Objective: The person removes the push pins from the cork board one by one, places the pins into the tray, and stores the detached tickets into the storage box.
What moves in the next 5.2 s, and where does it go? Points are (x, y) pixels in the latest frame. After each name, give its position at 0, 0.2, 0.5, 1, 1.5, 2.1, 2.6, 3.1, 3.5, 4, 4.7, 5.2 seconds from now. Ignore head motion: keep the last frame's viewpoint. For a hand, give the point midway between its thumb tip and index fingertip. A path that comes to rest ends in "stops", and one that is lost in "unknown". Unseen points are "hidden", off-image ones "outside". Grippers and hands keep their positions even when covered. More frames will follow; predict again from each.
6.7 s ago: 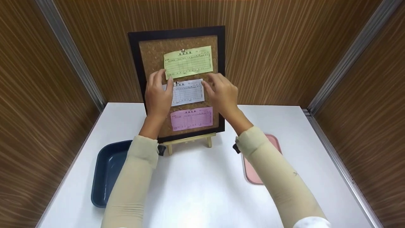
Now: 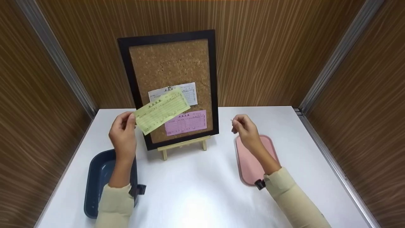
yellow paper ticket: hidden (154, 121) (144, 134) (124, 152) (114, 165) (105, 174) (107, 185) (115, 186) stops
small metal push pin: hidden (239, 131) (247, 138) (255, 150) (256, 160) (257, 165) (257, 166) (257, 168) (256, 169) (256, 170) hidden hidden

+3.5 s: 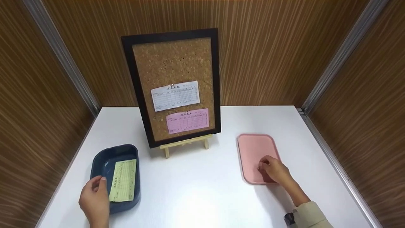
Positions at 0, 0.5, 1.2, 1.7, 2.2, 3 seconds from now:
left hand: (105, 175) (127, 151) (146, 123) (153, 107) (154, 96) (156, 90)
right hand: (264, 162) (255, 149) (234, 133) (219, 120) (203, 105) (183, 88)

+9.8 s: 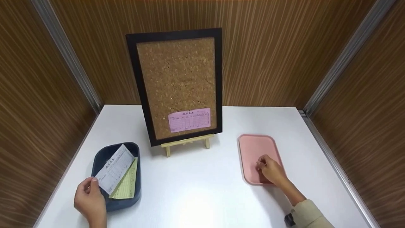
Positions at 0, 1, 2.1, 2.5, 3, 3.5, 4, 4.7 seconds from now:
white paper ticket: (115, 169) (126, 176) stops
left hand: (97, 177) (104, 176) (141, 145) (155, 136) (164, 126) (170, 118) (172, 116) (173, 116)
right hand: (262, 161) (261, 158) (241, 139) (231, 133) (220, 128) (209, 119) (200, 113) (193, 112)

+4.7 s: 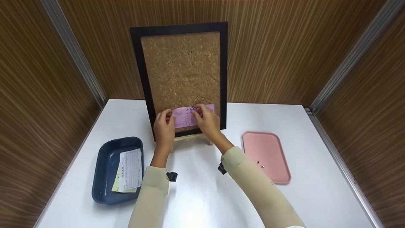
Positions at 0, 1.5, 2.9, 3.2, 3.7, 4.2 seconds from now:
pink paper ticket: (192, 117) (192, 117) (193, 116) (192, 116) (189, 118) (178, 121)
small metal push pin: (192, 107) hidden (191, 112) (196, 117) (208, 125) (229, 136)
left hand: (176, 111) (177, 109) (177, 110) (176, 112) (173, 117) (161, 124)
right hand: (197, 108) (197, 106) (196, 112) (200, 115) (212, 124) (233, 135)

